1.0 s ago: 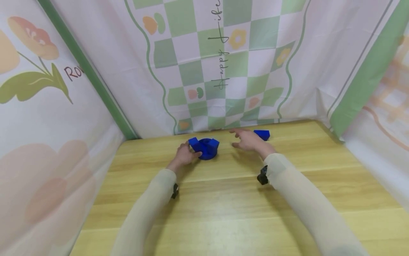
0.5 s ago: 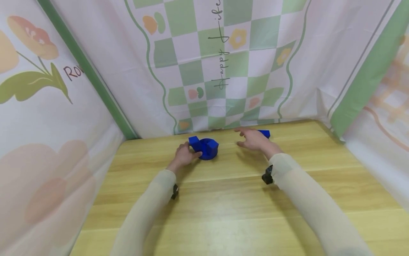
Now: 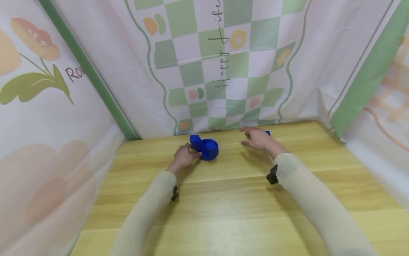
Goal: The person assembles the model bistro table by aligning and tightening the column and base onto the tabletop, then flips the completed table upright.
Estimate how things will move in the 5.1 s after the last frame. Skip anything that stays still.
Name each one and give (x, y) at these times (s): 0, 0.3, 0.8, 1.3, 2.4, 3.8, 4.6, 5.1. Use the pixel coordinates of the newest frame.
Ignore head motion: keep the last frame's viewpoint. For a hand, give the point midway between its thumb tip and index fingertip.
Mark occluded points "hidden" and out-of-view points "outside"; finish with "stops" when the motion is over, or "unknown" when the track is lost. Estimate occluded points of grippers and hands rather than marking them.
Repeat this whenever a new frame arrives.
blue model table leg: (267, 133) (267, 133) (267, 133) (253, 135) (259, 134) (259, 137) (258, 133) (256, 134)
right hand: (249, 136) (251, 135) (254, 135) (257, 136) (262, 134) (274, 138) (270, 132) (265, 130)

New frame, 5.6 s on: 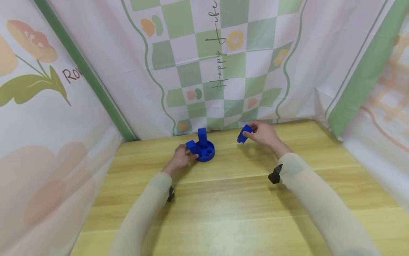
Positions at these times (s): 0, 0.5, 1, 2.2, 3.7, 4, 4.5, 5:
blue model table leg: (245, 134) (237, 136) (230, 137) (215, 140) (210, 142) (211, 143) (210, 144) (209, 146)
right hand: (254, 130) (245, 132) (239, 133) (223, 138) (216, 138) (219, 142) (215, 143) (215, 144)

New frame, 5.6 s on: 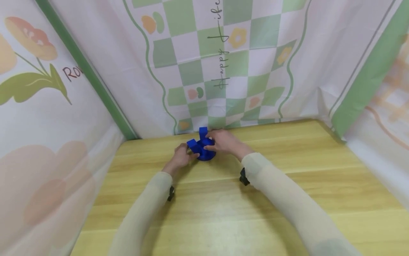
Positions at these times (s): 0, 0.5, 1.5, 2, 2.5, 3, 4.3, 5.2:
right hand: (214, 143) (215, 144) (218, 140) (219, 141) (221, 144) (221, 145) (223, 154) (223, 148)

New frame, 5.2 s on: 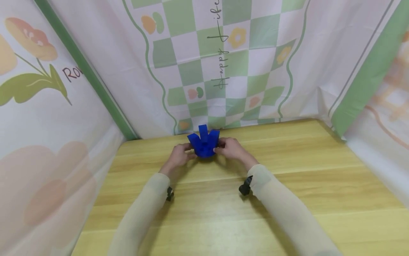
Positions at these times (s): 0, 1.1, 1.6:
blue model table leg: (213, 138) (217, 130) (218, 129)
right hand: (223, 148) (228, 140) (229, 140)

